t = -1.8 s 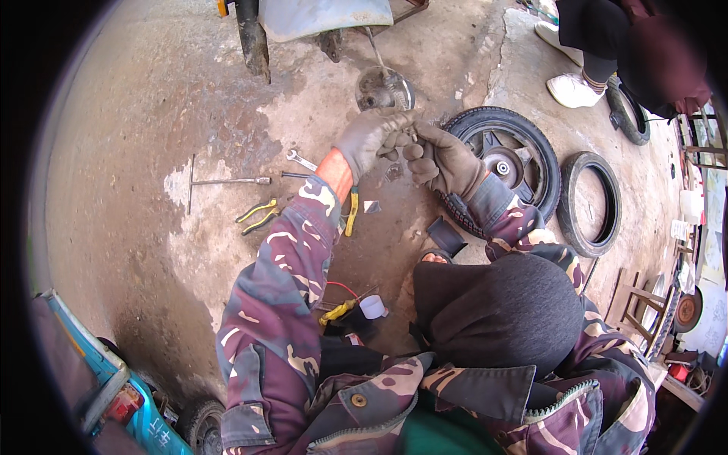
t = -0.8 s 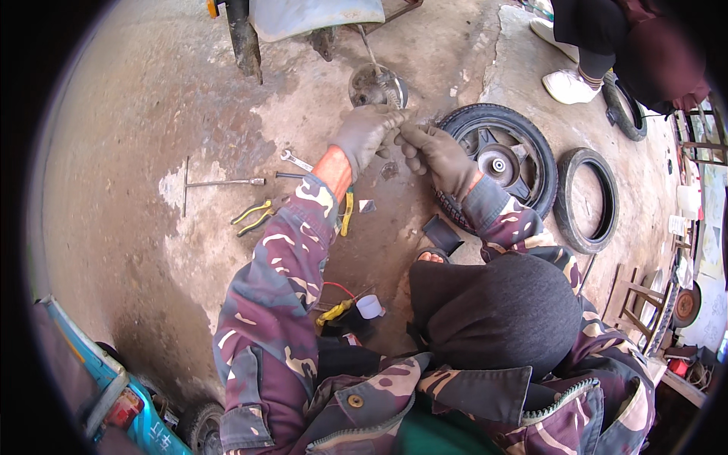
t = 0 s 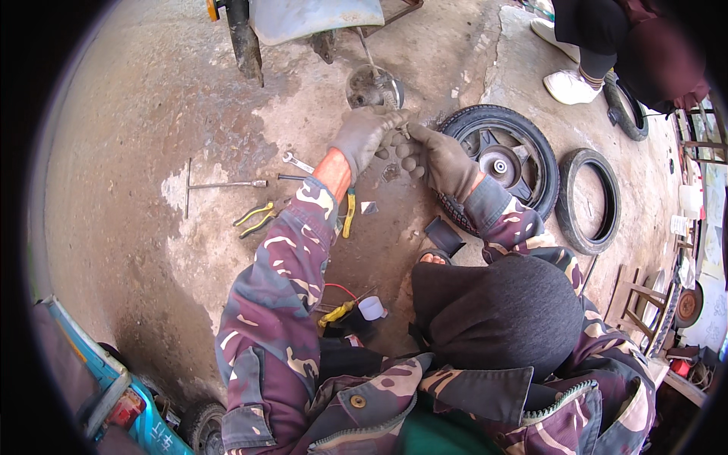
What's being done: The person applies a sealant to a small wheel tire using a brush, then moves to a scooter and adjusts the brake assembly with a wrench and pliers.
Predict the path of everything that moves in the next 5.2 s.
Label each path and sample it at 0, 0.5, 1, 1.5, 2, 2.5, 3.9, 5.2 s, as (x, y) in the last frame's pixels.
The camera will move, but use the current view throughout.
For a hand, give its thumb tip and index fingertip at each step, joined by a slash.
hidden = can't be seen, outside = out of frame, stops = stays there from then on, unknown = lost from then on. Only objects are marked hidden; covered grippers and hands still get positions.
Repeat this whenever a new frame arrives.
left hand: (403, 112)/(407, 117) (401, 116)/(402, 121) (397, 117)/(394, 122) (393, 119)/(393, 121) (392, 119)/(393, 120) (391, 118)/(388, 121) (391, 118)/(392, 119) (397, 118)/(400, 120)
right hand: (411, 123)/(396, 143) (399, 130)/(395, 143) (393, 137)/(396, 146) (394, 131)/(390, 147) (392, 133)/(386, 147) (401, 126)/(389, 141) (384, 134)/(392, 142) (397, 129)/(388, 153)

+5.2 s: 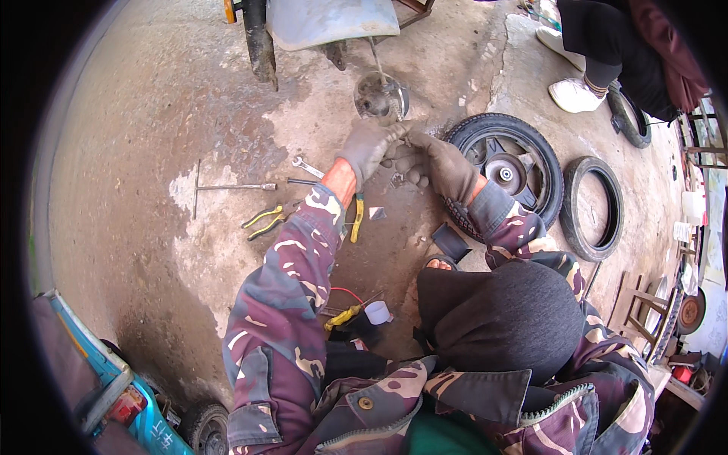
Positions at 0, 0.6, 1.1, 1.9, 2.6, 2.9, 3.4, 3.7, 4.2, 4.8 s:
right hand: (407, 136)/(397, 159) (406, 135)/(397, 151) (408, 134)/(400, 154) (400, 142)/(408, 148) (403, 139)/(404, 156) (401, 144)/(411, 151) (401, 143)/(412, 147) (404, 136)/(392, 156) stops

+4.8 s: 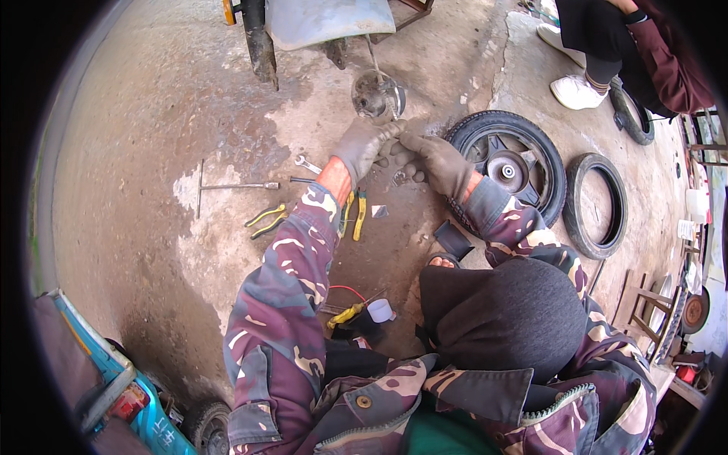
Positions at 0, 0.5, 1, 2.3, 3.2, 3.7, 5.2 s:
round drum brake plate with shoes: (378, 97) (377, 95) (377, 95) (384, 95) (367, 99) (364, 98) (361, 98)
brake cable with threaded rod and spring: (380, 80) (379, 79) (379, 79) (381, 80) (366, 83) (363, 83) (360, 81)
left hand: (403, 122)/(405, 126) (404, 122)/(403, 127) (404, 121)/(404, 129) (410, 144)/(423, 122) (401, 126)/(398, 119) (398, 126)/(392, 121) (392, 128)/(388, 121)
right hand: (401, 135)/(395, 155) (400, 137)/(399, 156) (404, 129)/(393, 152) (420, 135)/(417, 148) (419, 126)/(424, 114) (413, 128)/(414, 129) (406, 127)/(407, 131)

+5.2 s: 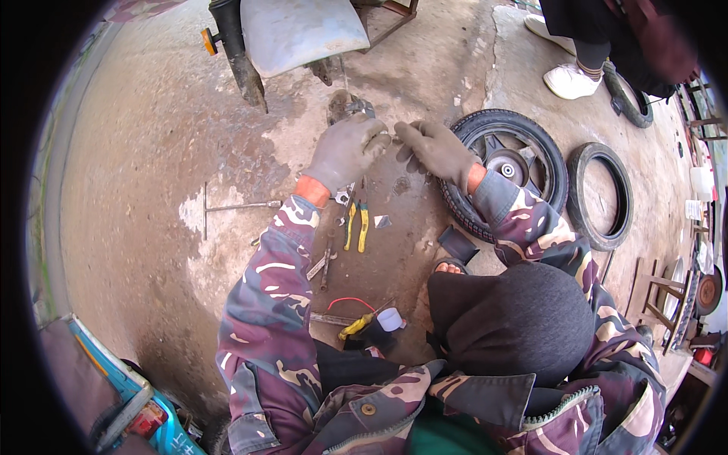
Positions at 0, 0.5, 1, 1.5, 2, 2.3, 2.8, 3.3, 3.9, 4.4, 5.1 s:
right hand: (398, 137)/(401, 140) (393, 136)/(399, 128) (397, 136)/(397, 130) (399, 131)/(401, 143) (394, 147)/(400, 154) (396, 137)/(396, 150) (400, 134)/(394, 154) (400, 137)/(394, 155) (393, 151)/(405, 144) (394, 152)/(405, 146) (399, 164)/(407, 157)

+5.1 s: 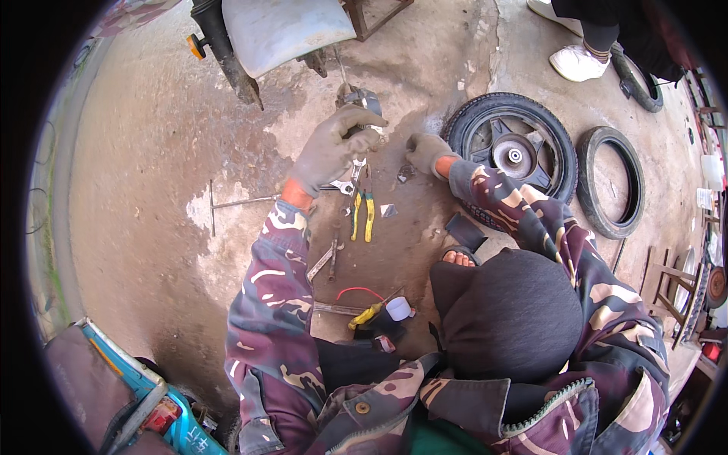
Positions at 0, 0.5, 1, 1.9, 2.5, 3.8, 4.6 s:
round drum brake plate with shoes: (359, 107) (370, 127) (370, 119) (376, 114) (382, 110) (381, 116) (385, 136)
brake cable with threaded rod and spring: (347, 89) (322, 129) (303, 136) (319, 141) (324, 143) (335, 151) (352, 126)
left hand: (377, 138)/(380, 125) (299, 138)/(329, 117) (269, 150)/(302, 119) (292, 160)/(309, 131) (296, 166)/(309, 146) (324, 183)/(329, 168) (344, 149)/(344, 148)
right hand: (404, 151)/(412, 144) (384, 92)/(346, 108) (381, 108)/(368, 109) (386, 104)/(376, 96) (392, 99)/(378, 94) (386, 107)/(382, 99) (388, 128)/(379, 125)

